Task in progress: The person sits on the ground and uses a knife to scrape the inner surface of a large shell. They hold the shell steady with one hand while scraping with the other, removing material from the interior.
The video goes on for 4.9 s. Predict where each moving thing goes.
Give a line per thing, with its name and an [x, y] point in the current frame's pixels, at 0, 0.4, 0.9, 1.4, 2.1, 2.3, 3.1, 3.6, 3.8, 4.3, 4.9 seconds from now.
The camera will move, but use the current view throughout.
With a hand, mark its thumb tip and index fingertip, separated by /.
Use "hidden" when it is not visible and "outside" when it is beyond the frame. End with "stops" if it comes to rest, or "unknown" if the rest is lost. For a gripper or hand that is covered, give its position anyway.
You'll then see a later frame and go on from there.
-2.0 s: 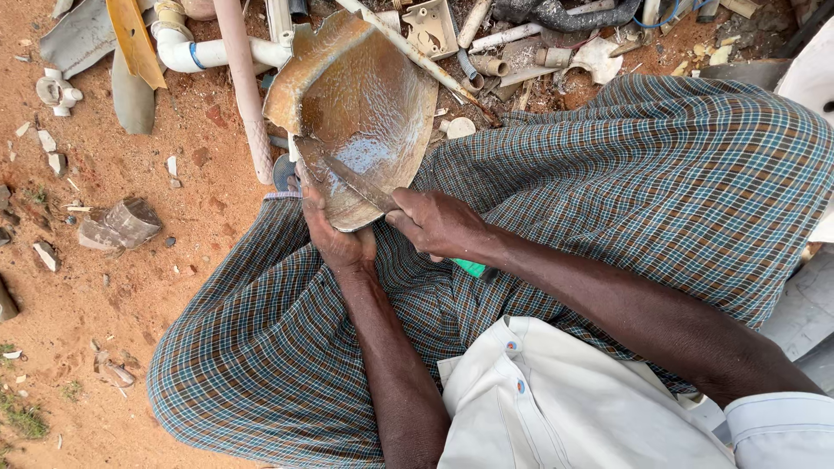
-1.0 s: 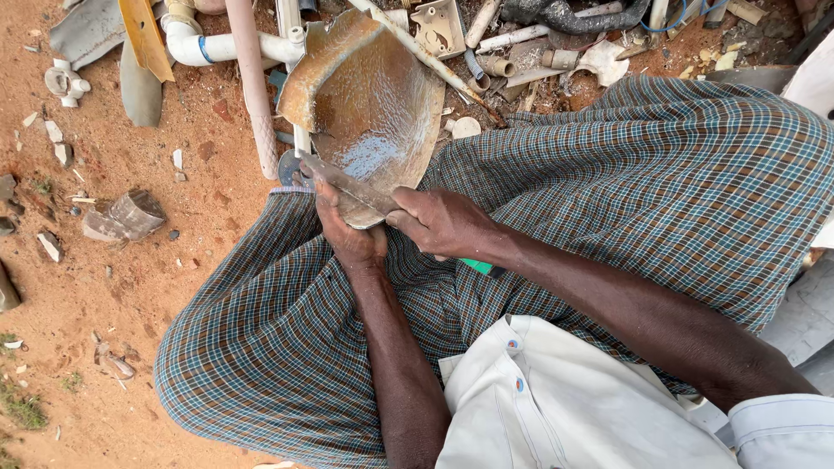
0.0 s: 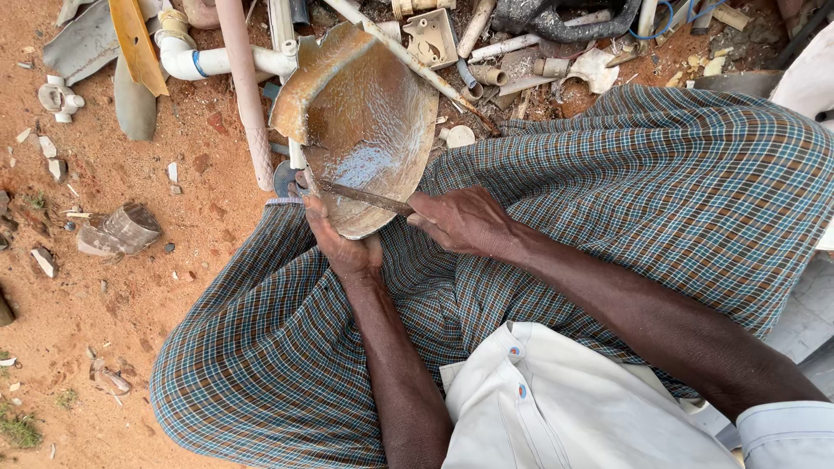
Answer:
large curved brown shell piece: [360, 126] [362, 120] [364, 123] [364, 121] [360, 120] [363, 124] [361, 120] [362, 123] [368, 121] [373, 129] [377, 131]
knife with green handle: [412, 212] [406, 208] [405, 196] [412, 187] [408, 187] [415, 211] [422, 186] [418, 202] [413, 191] [416, 181] [401, 199]
left hand: [305, 204]/[309, 171] [306, 202]/[317, 170] [310, 200]/[321, 172] [308, 199]/[320, 168] [304, 201]/[318, 170] [302, 203]/[314, 171] [306, 200]/[313, 169] [309, 200]/[313, 168] [311, 201]/[322, 171] [307, 201]/[328, 170] [350, 192]/[353, 178]
right hand: [414, 219]/[422, 207] [400, 217]/[413, 207] [402, 205]/[412, 194] [406, 196]/[417, 186] [410, 192]/[419, 188] [418, 215]/[425, 212] [421, 192]/[428, 194] [415, 204]/[420, 199] [408, 197]/[415, 191] [409, 191]/[422, 187] [410, 205]/[418, 198]

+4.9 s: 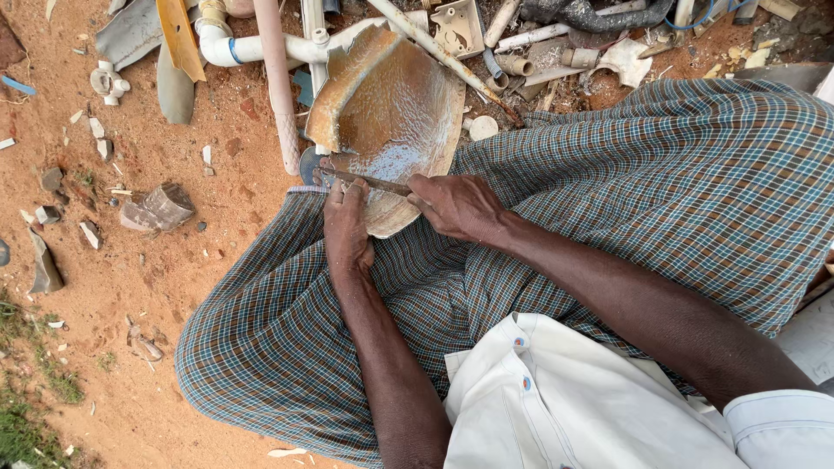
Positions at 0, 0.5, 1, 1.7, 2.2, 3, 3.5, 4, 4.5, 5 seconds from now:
knife with green handle: [412, 193] [420, 177] [407, 191] [418, 190] [423, 183] [435, 186] [432, 196] [433, 199] [435, 198] [439, 189]
left hand: [362, 185]/[365, 171] [361, 191]/[362, 177] [361, 192]/[364, 178] [369, 194]/[370, 175] [370, 195]/[368, 175] [367, 197]/[360, 171] [367, 194]/[361, 171] [356, 187]/[361, 175] [359, 186]/[371, 190] [357, 189]/[367, 179]
right hand: [420, 199]/[429, 192] [423, 189]/[430, 187] [414, 196]/[426, 189] [421, 196]/[427, 191] [415, 190]/[428, 188] [435, 199]/[443, 199] [436, 201]/[445, 202] [436, 207]/[447, 204] [434, 204]/[445, 201] [437, 194]/[445, 196]

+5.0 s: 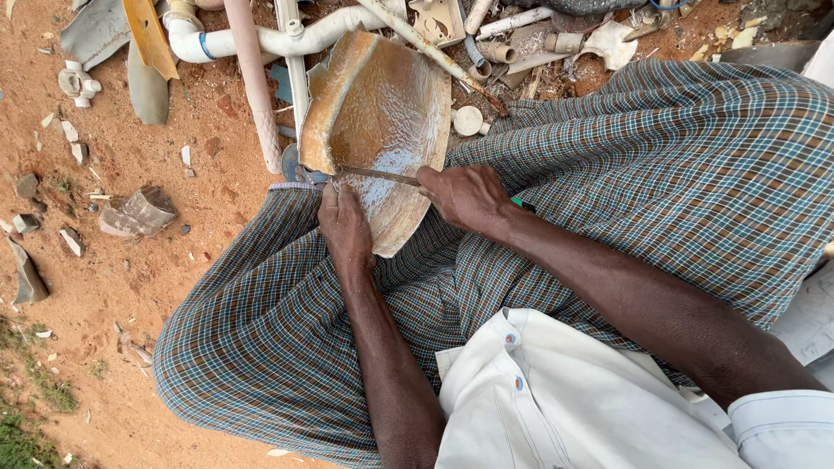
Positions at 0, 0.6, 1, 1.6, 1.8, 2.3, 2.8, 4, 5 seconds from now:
knife with green handle: [429, 185] [429, 195] [432, 195] [432, 197] [428, 200] [448, 195] [438, 203] [444, 195] [437, 206]
left hand: [344, 189]/[355, 178] [346, 192]/[356, 186] [345, 193]/[355, 182] [345, 189]/[355, 182] [346, 190]/[356, 180] [346, 189]/[356, 181] [349, 190]/[362, 188] [353, 188]/[366, 185] [365, 199]/[367, 182]
right hand: [427, 191]/[435, 192] [426, 204]/[440, 205] [431, 204]/[442, 204] [434, 203]/[445, 204] [432, 205]/[443, 204] [443, 205]/[448, 205] [437, 212]/[445, 209] [443, 206]/[450, 203] [434, 214]/[443, 208]

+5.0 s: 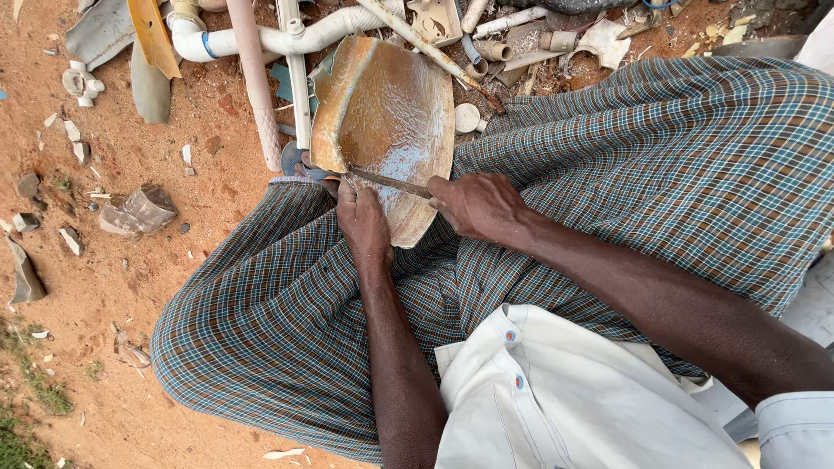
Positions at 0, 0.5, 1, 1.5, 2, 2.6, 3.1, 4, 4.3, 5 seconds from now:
knife with green handle: [438, 197] [443, 194] [446, 191] [462, 185] [448, 202] [444, 194] [453, 176] [454, 187] [459, 189] [467, 189]
left hand: [366, 189]/[368, 172] [367, 191]/[371, 173] [366, 190]/[366, 173] [366, 190]/[368, 171] [367, 183]/[354, 160] [331, 174]/[349, 156] [335, 171]/[357, 160] [343, 170]/[365, 164] [343, 169]/[363, 162] [351, 161]/[376, 164]
right hand: [435, 205]/[444, 199] [457, 201]/[449, 194] [458, 197]/[452, 194] [456, 197]/[456, 192] [454, 200]/[462, 199] [447, 196]/[456, 195] [456, 187]/[463, 190] [454, 189]/[463, 190] [454, 191]/[461, 188] [466, 185]/[477, 186]

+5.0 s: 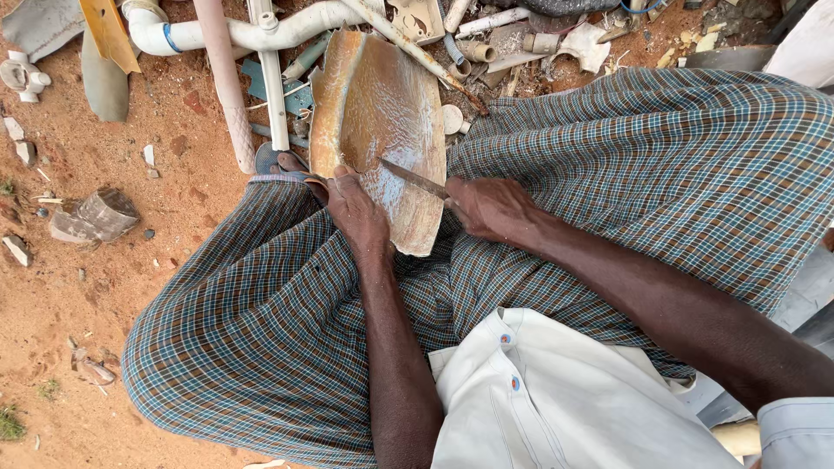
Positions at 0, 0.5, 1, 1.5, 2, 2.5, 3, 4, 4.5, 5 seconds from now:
knife with green handle: [453, 198] [456, 179] [455, 169] [453, 173] [455, 183] [455, 169] [453, 168] [443, 183] [439, 196] [436, 169]
left hand: [338, 171]/[363, 174] [345, 171]/[367, 171] [341, 169]/[364, 167] [331, 159]/[357, 164] [326, 165]/[348, 160] [328, 164]/[350, 159] [328, 162]/[355, 163] [326, 165]/[345, 160] [328, 162]/[352, 160] [324, 167]/[351, 162]
right hand: [453, 194]/[464, 195] [449, 181]/[457, 186] [452, 173]/[448, 169] [455, 176]/[436, 144] [456, 188]/[425, 160] [461, 179]/[431, 147] [455, 174]/[432, 144] [455, 192]/[429, 159] [446, 198]/[425, 161] [439, 180]/[425, 149]

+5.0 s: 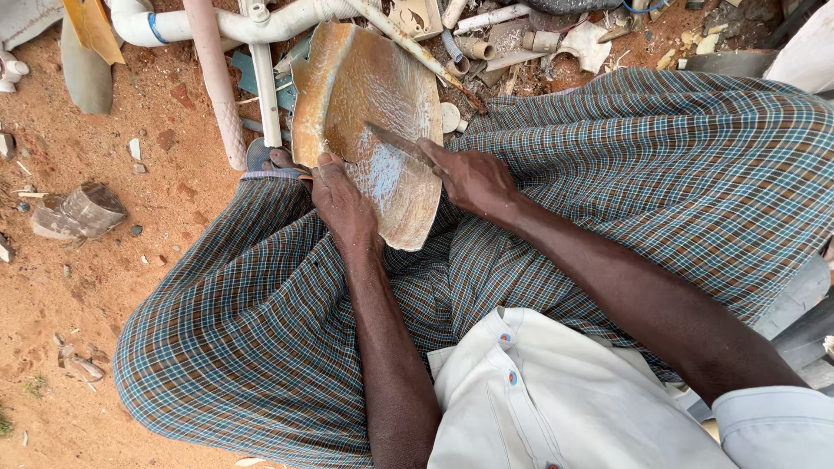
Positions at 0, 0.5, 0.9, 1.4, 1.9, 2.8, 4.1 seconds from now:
knife with green handle: [438, 165] [432, 178] [441, 179] [443, 144] [440, 167] [463, 176] [455, 148]
left hand: [324, 161]/[352, 156] [328, 158]/[356, 161] [326, 159]/[355, 164] [330, 158]/[358, 164] [329, 163]/[351, 156] [319, 158]/[345, 160] [290, 145]/[312, 151]
right hand: [441, 176]/[427, 145] [445, 179]/[427, 140] [446, 169]/[427, 136] [440, 165]/[428, 141] [450, 160]/[425, 125] [464, 183]/[433, 160] [455, 148]/[431, 127]

